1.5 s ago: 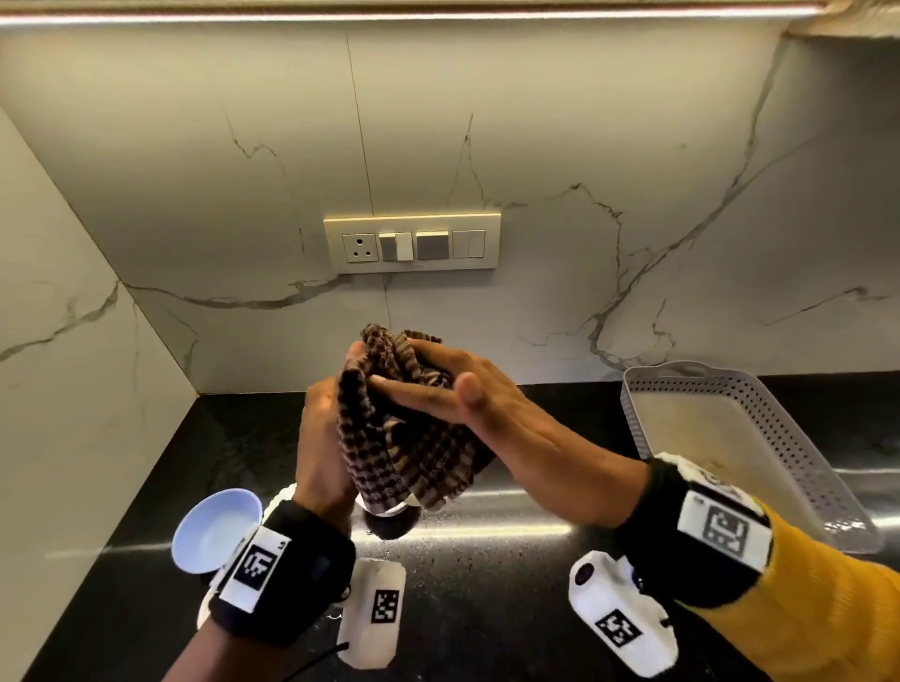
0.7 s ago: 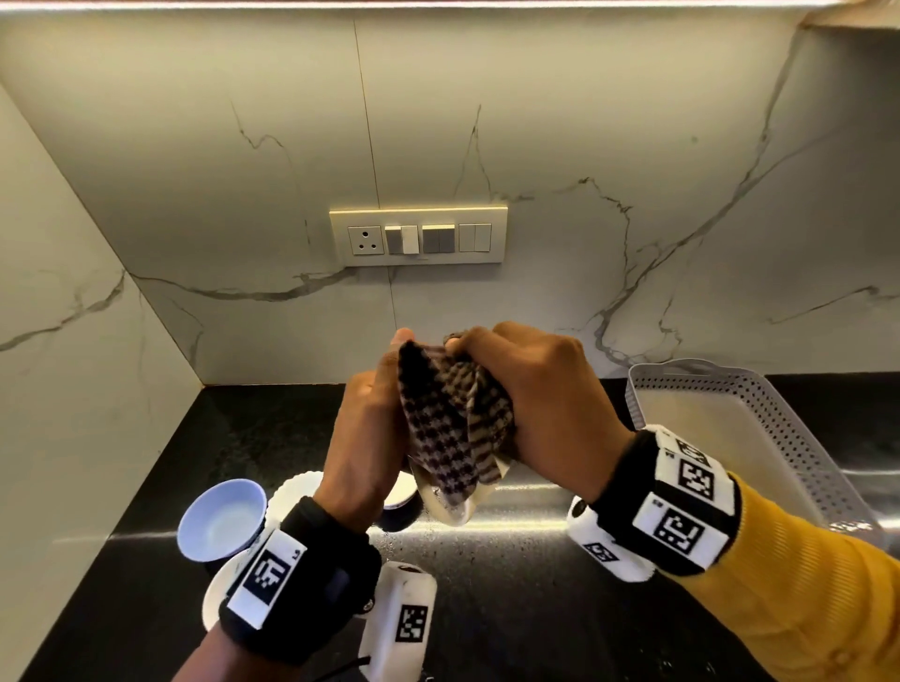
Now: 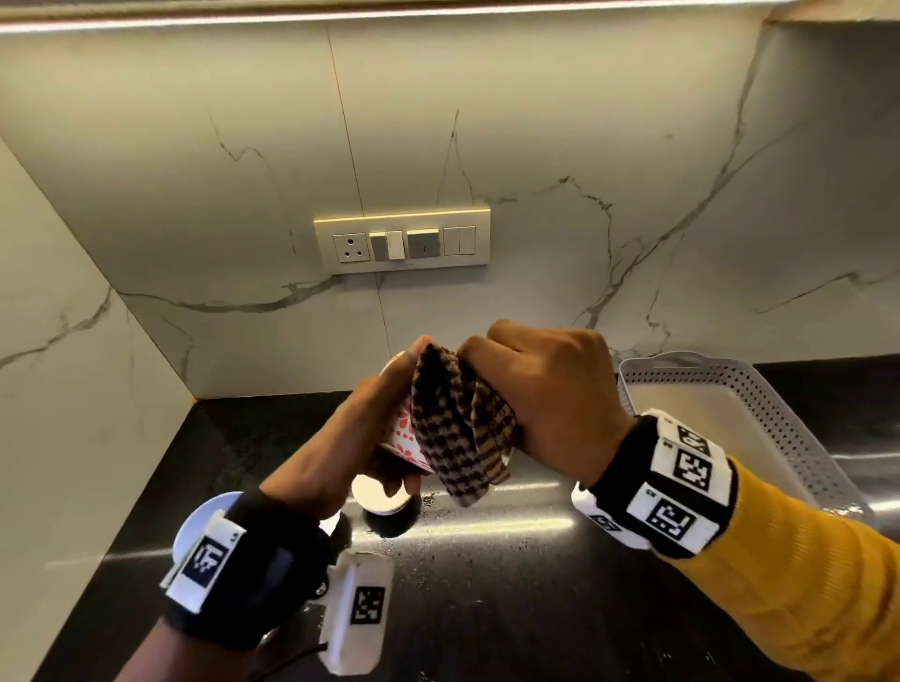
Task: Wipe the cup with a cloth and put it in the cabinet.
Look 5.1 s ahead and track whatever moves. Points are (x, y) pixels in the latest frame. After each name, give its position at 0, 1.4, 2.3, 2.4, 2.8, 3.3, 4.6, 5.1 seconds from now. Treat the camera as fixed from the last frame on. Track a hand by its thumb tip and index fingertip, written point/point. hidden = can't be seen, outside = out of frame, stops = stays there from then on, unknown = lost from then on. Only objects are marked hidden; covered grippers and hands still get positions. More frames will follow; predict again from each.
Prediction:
white mug with red flowers: (419, 429) (426, 403) (453, 392) (456, 386) (467, 364) (486, 340) (445, 422) (460, 416)
brown checkered cloth: (460, 422) (454, 385) (476, 387) (478, 386) (535, 340) (546, 359) (452, 348) (495, 349)
left hand: (404, 350)/(454, 420) (392, 344)/(449, 343) (435, 343)/(475, 362) (440, 353)/(465, 363) (434, 379)/(430, 348) (442, 372)/(462, 410) (397, 309)/(413, 386) (400, 305)/(405, 393)
right hand: (461, 364)/(473, 359) (448, 371)/(459, 338) (483, 339)/(480, 309) (477, 339)/(478, 311) (482, 340)/(486, 348) (500, 344)/(495, 329) (416, 365)/(427, 338) (470, 297)/(434, 350)

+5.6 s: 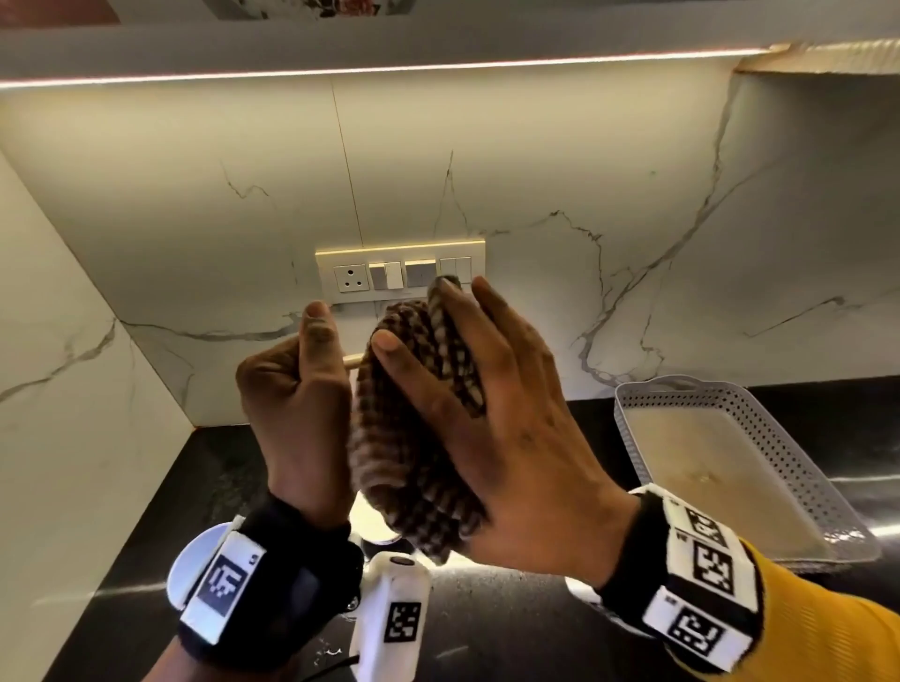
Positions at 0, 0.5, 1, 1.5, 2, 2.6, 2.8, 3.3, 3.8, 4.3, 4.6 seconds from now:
white mug with red flowers: (394, 429) (415, 452) (407, 453) (396, 419) (408, 398) (399, 451) (397, 417) (416, 395) (419, 442) (420, 479) (434, 485)
brown checkered cloth: (412, 429) (444, 434) (457, 430) (417, 408) (503, 371) (452, 416) (469, 396) (487, 392) (534, 392) (439, 442) (446, 433)
left hand: (319, 306)/(338, 400) (378, 340)/(375, 439) (367, 325)/(372, 421) (304, 304)/(325, 375) (318, 303)/(368, 346) (358, 309)/(356, 391) (321, 300)/(365, 348) (417, 375)/(419, 367) (367, 372)/(402, 390) (390, 379)/(393, 442) (417, 386)/(433, 427)
right hand: (391, 498)/(399, 345) (429, 498)/(404, 393) (429, 493)/(415, 381) (378, 509)/(376, 364) (436, 405)/(409, 344) (404, 522)/(405, 385) (404, 483)/(424, 360) (413, 466)/(442, 371) (504, 364)/(512, 369) (425, 413)/(407, 370) (438, 399)/(437, 382)

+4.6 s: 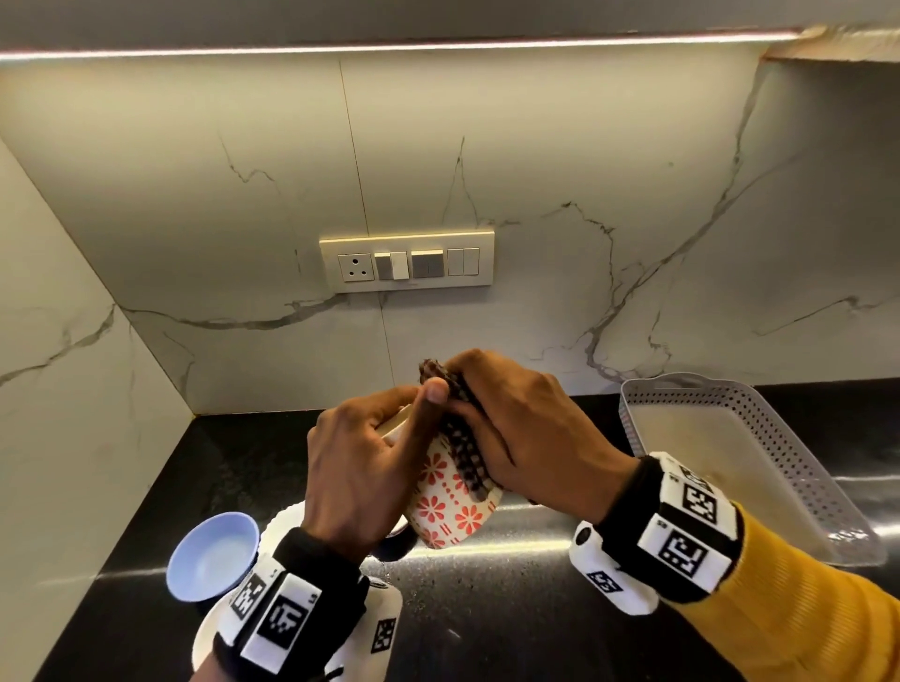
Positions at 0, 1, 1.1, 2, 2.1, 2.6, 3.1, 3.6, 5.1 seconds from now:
white mug with red flowers: (444, 487) (433, 444) (414, 416) (445, 490) (458, 479) (534, 499) (627, 528) (678, 437) outside
brown checkered cloth: (458, 433) (475, 383) (475, 403) (543, 484) (535, 467) (667, 509) (706, 511) (857, 549) hidden
left hand: (429, 384)/(443, 425) (418, 327)/(445, 369) (402, 323)/(410, 384) (456, 390)/(467, 390) (454, 377)/(469, 391) (516, 416)/(518, 419) (641, 464)/(607, 447) (734, 421)/(625, 351) outside
right hand: (450, 397)/(448, 379) (463, 354)/(480, 352) (475, 382)/(480, 376) (479, 425)/(487, 426) (498, 414)/(516, 413) (624, 455)/(624, 450) (705, 516)/(684, 483) (730, 397)/(657, 417) outside

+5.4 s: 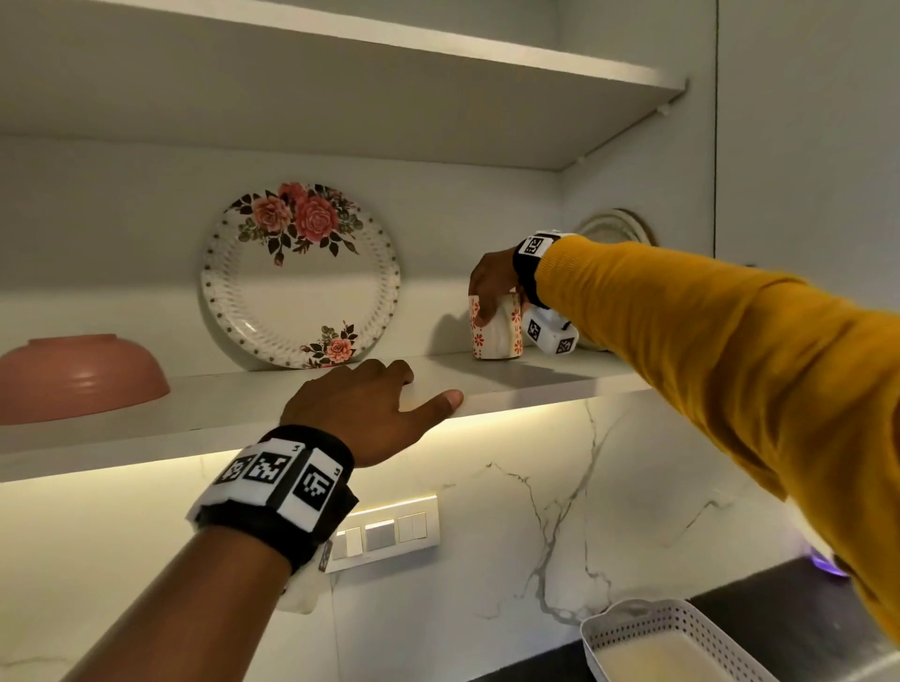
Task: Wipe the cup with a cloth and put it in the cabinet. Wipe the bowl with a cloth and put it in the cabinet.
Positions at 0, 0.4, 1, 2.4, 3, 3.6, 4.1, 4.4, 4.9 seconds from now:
left hand: (457, 392)/(414, 382) (454, 391)/(413, 378) (443, 404)/(446, 390) outside outside outside outside outside outside
right hand: (481, 325)/(480, 308) (479, 323)/(474, 294) (422, 337)/(421, 325) outside outside outside outside outside outside

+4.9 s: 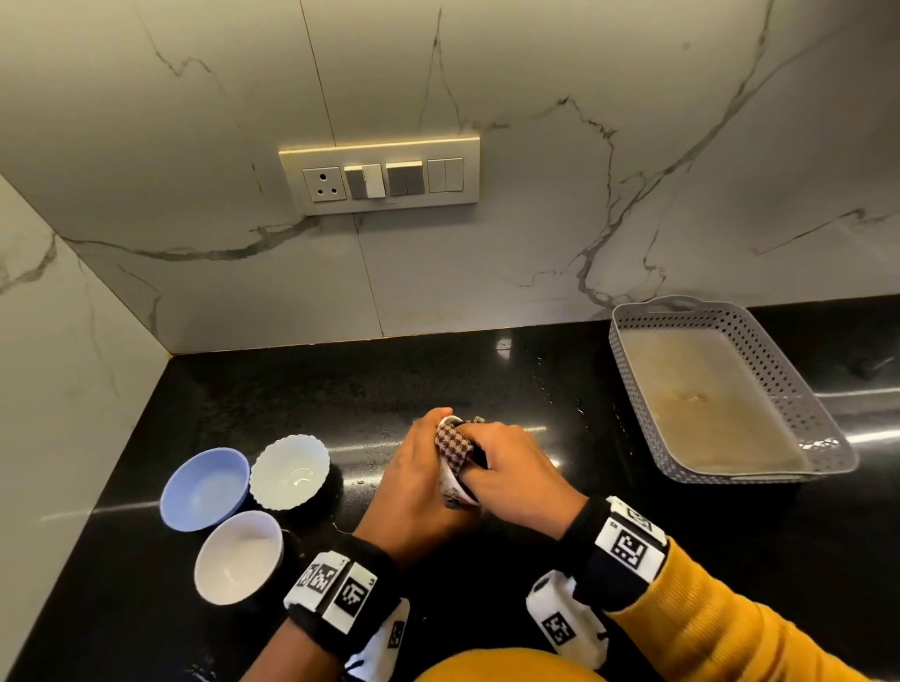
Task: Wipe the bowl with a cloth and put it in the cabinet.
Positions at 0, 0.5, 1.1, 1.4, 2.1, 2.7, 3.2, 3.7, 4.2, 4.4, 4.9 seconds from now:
brown checkered cloth: (454, 443) (480, 415) (481, 412) (477, 409) (429, 378) (468, 354) (519, 279) (422, 353) (477, 335) (452, 348) (470, 340)
small white floral bowl: (453, 467) (448, 434) (453, 433) (462, 375) (407, 365) (431, 379) (460, 354) (448, 335) (436, 317) (431, 313) (461, 379)
left hand: (491, 507)/(456, 410) (471, 487)/(468, 378) (470, 486)/(480, 355) (484, 435)/(445, 304) (439, 431)/(395, 287) (404, 338)/(431, 333) (403, 297)/(439, 310) (332, 302)/(438, 304) (387, 327)/(431, 315) (352, 300)/(444, 307) (357, 290)/(469, 322)
right hand: (451, 461)/(438, 462) (489, 473)/(460, 453) (511, 454)/(458, 426) (468, 417)/(453, 410) (448, 407)/(404, 371) (432, 409)/(410, 331) (511, 268)/(497, 262) (422, 413)/(401, 333) (454, 389)/(483, 305) (442, 421)/(424, 339) (457, 312)/(452, 320)

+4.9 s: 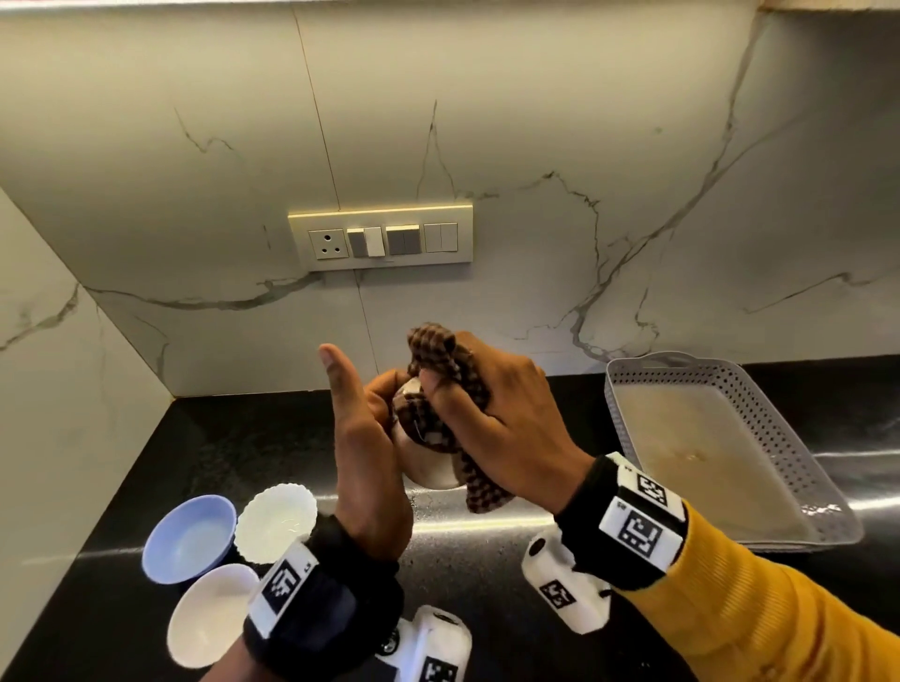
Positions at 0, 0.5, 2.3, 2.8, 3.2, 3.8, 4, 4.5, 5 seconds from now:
brown checkered cloth: (446, 401) (444, 390) (446, 344) (444, 345) (440, 351) (485, 395) (518, 358) (430, 430) (447, 429)
small white floral bowl: (426, 443) (428, 443) (379, 396) (380, 386) (393, 388) (407, 390) (421, 420) (390, 431) (427, 438)
left hand: (339, 352)/(448, 381) (353, 325)/(426, 411) (308, 259)/(364, 335) (292, 258)/(376, 350) unknown
right hand: (432, 375)/(431, 380) (407, 381)/(462, 423) (396, 331)/(431, 384) (381, 345)/(420, 384) (393, 368)/(452, 389) (461, 395)/(468, 373) (499, 339)/(508, 348) (451, 472)/(418, 431) (469, 464)/(416, 423)

